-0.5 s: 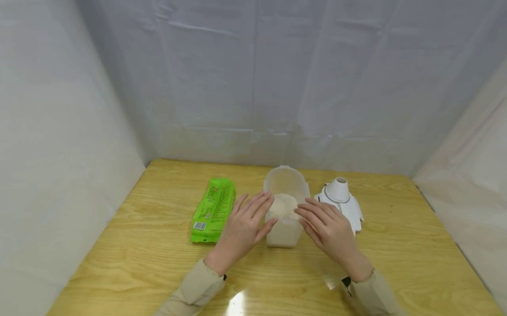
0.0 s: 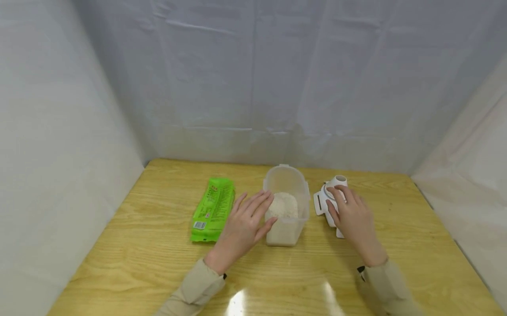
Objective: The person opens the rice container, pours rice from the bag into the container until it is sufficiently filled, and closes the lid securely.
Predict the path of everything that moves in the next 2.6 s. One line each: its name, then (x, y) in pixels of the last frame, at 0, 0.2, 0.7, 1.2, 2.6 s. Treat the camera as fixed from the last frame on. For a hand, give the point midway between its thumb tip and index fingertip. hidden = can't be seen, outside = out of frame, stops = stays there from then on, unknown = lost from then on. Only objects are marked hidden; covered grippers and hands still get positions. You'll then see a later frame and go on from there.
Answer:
white lid with cone spout: (334, 202) (334, 202) (336, 204) (336, 202) (338, 190)
right hand: (318, 193) (323, 198) (331, 202) (335, 199) (341, 188)

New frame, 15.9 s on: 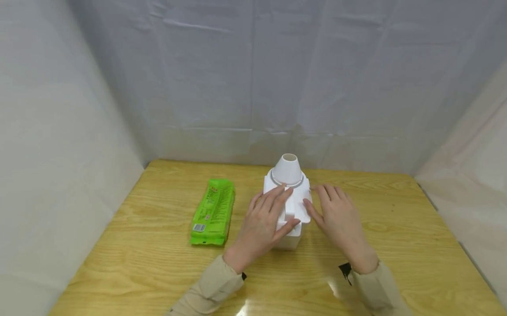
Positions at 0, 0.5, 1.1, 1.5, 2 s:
left hand: (287, 203) (285, 201) (276, 202) (274, 201) (273, 198)
right hand: (300, 195) (299, 196) (299, 200) (300, 205) (305, 194)

